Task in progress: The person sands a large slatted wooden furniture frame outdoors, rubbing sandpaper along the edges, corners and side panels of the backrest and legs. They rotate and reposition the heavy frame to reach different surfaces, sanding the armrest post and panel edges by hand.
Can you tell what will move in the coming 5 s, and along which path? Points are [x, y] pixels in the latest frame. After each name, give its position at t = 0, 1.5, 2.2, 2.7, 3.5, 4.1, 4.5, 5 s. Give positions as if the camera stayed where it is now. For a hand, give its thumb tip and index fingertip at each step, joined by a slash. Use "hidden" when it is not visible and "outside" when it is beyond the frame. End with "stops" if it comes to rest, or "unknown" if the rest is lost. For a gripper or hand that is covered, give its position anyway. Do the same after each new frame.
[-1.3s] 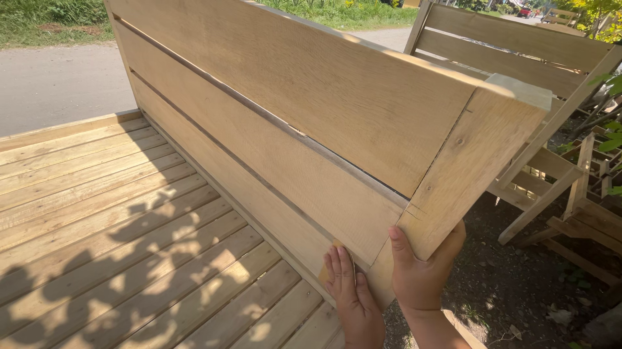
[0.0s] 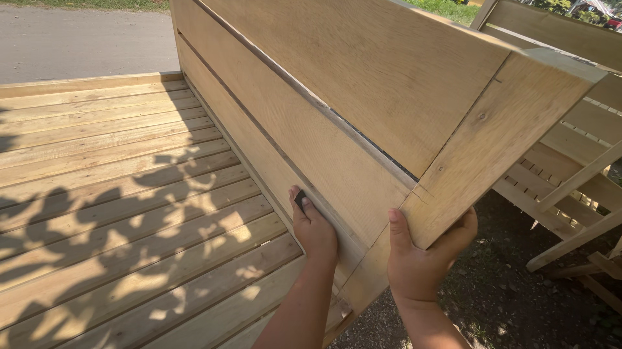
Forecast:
folded sandpaper sheet: [300, 200] [303, 237] [301, 244] [300, 246] [288, 219] [279, 203] [307, 209] [322, 211]
left hand: [308, 203]/[299, 190] [306, 232]/[306, 226] [299, 237]/[312, 234] [302, 242]/[312, 243] [297, 224]/[302, 221] [287, 205]/[291, 201] [317, 221]/[308, 207] [327, 216]/[322, 195]
right hand: [393, 214]/[468, 207] [394, 222]/[468, 212] [397, 220]/[471, 208] [397, 221]/[469, 209] [398, 221]/[471, 209] [406, 235]/[482, 233] [403, 232]/[476, 225] [398, 225]/[474, 215]

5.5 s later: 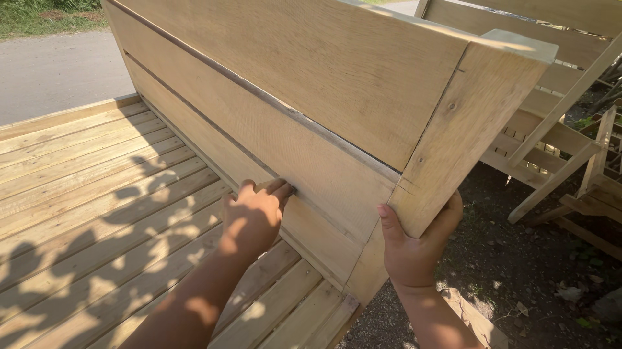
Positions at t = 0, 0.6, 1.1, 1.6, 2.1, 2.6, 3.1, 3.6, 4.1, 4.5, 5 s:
folded sandpaper sheet: [272, 189] [282, 198] [311, 225] [324, 251] [283, 265] [279, 251] [304, 276] [296, 266] [284, 252] [295, 262] [297, 276]
left hand: [286, 207]/[294, 192] [296, 213]/[300, 199] [320, 235]/[317, 221] [338, 258]/[312, 247] [276, 285]/[292, 253] [299, 284]/[318, 257] [310, 293]/[326, 270] [305, 286]/[327, 266] [290, 275]/[314, 254] [301, 293]/[327, 275] [314, 301]/[338, 293]
right hand: [382, 208]/[447, 185] [382, 207]/[446, 184] [385, 211]/[450, 188] [378, 212]/[445, 187] [378, 210]/[444, 185] [360, 245]/[406, 229] [360, 244]/[410, 228] [361, 245]/[410, 230] [362, 248]/[412, 231] stops

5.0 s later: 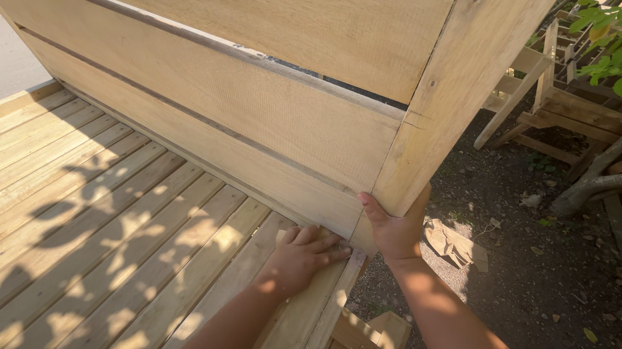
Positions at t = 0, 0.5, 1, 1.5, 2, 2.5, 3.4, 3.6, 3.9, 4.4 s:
folded sandpaper sheet: [296, 238] [296, 246] [273, 236] [307, 247] [296, 254] [310, 190] [424, 87] [368, 197] [330, 231] outside
left hand: [319, 259]/[341, 245] [331, 259]/[345, 237] [309, 238]/[314, 218] [343, 252]/[341, 240] [325, 258]/[342, 235] [325, 208]/[302, 177] [439, 122]/[510, 80] [380, 225]/[423, 202] [351, 272]/[377, 251] [458, 64]/outside
right hand: [362, 196]/[409, 172] [371, 196]/[419, 168] [374, 195]/[423, 170] [373, 192]/[428, 165] [368, 192]/[417, 169] [387, 183]/[400, 167] [461, 148]/[425, 152] [451, 182]/[422, 186] [438, 214]/[415, 216] [504, 83]/[504, 39]

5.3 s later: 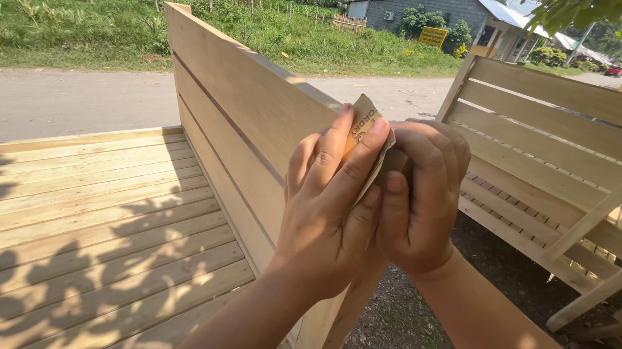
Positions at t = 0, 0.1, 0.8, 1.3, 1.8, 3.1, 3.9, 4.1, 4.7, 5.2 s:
folded sandpaper sheet: [364, 136] [367, 148] [373, 150] [339, 153] [268, 260] outside [219, 331] outside [223, 337] outside
left hand: [372, 189]/[376, 137] [374, 195]/[375, 146] [375, 190]/[366, 132] [354, 183]/[344, 134] [284, 279]/[296, 251] outside/[249, 344] [249, 344]/[262, 331] outside/[255, 348] outside/[267, 340] outside/[254, 342]
right hand: [391, 168]/[393, 130] [395, 172]/[393, 136] [395, 209]/[416, 147] [392, 187]/[381, 122] [358, 225]/[357, 174] [306, 280]/[308, 215] [306, 279]/[310, 215] [306, 280]/[309, 216] [301, 289]/[314, 213] [296, 285]/[303, 216]

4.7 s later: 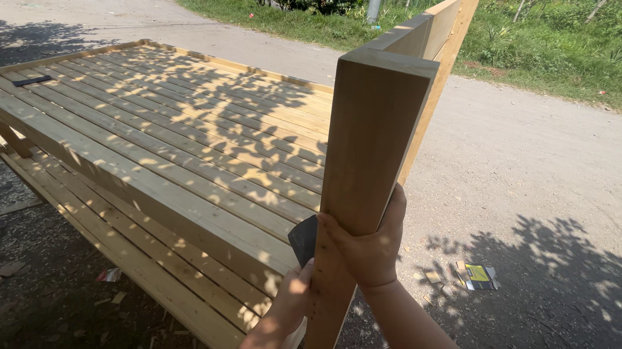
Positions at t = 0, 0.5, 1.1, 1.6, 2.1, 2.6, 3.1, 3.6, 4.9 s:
folded sandpaper sheet: [304, 240] [295, 256] [301, 257] [292, 249] [292, 251] [281, 230] [282, 240] [297, 217] [315, 236]
left hand: [307, 270]/[326, 277] [304, 264]/[320, 270] [305, 262]/[320, 270] [306, 259]/[320, 265] [302, 258]/[317, 271] [296, 249]/[313, 255] [305, 257]/[310, 276] [298, 230]/[286, 211] [305, 226]/[314, 215]
right hand: [323, 217]/[380, 178] [322, 211]/[373, 176] [321, 207]/[370, 179] [322, 208]/[367, 180] [333, 209]/[358, 182] [334, 208]/[359, 181] [339, 208]/[350, 189] [346, 213]/[347, 188] [375, 200]/[360, 192]

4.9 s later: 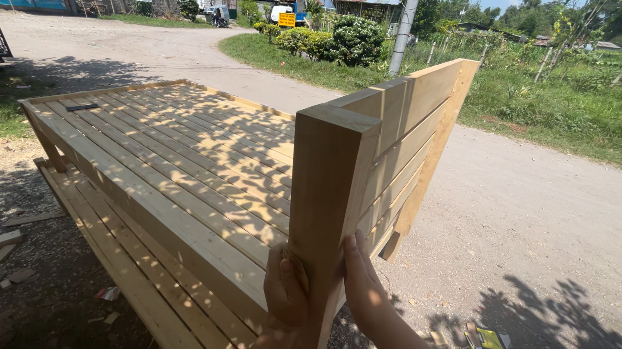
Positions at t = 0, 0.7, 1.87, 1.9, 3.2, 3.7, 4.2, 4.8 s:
folded sandpaper sheet: [296, 269] [284, 301] [289, 252] [288, 264] [304, 147] [259, 218] [312, 214] [345, 176]
left hand: [286, 259]/[299, 250] [284, 282]/[285, 276] [286, 258]/[281, 237] [285, 270]/[281, 250] [297, 155]/[273, 133] [284, 229]/[237, 193] [333, 233]/[333, 195] [349, 203]/[348, 164]
right hand: [354, 240]/[346, 232] [353, 239]/[346, 230] [349, 229]/[341, 212] [353, 226]/[342, 217] [345, 219]/[327, 227] [350, 210]/[333, 203] [377, 189]/[357, 167] [397, 188]/[355, 172]

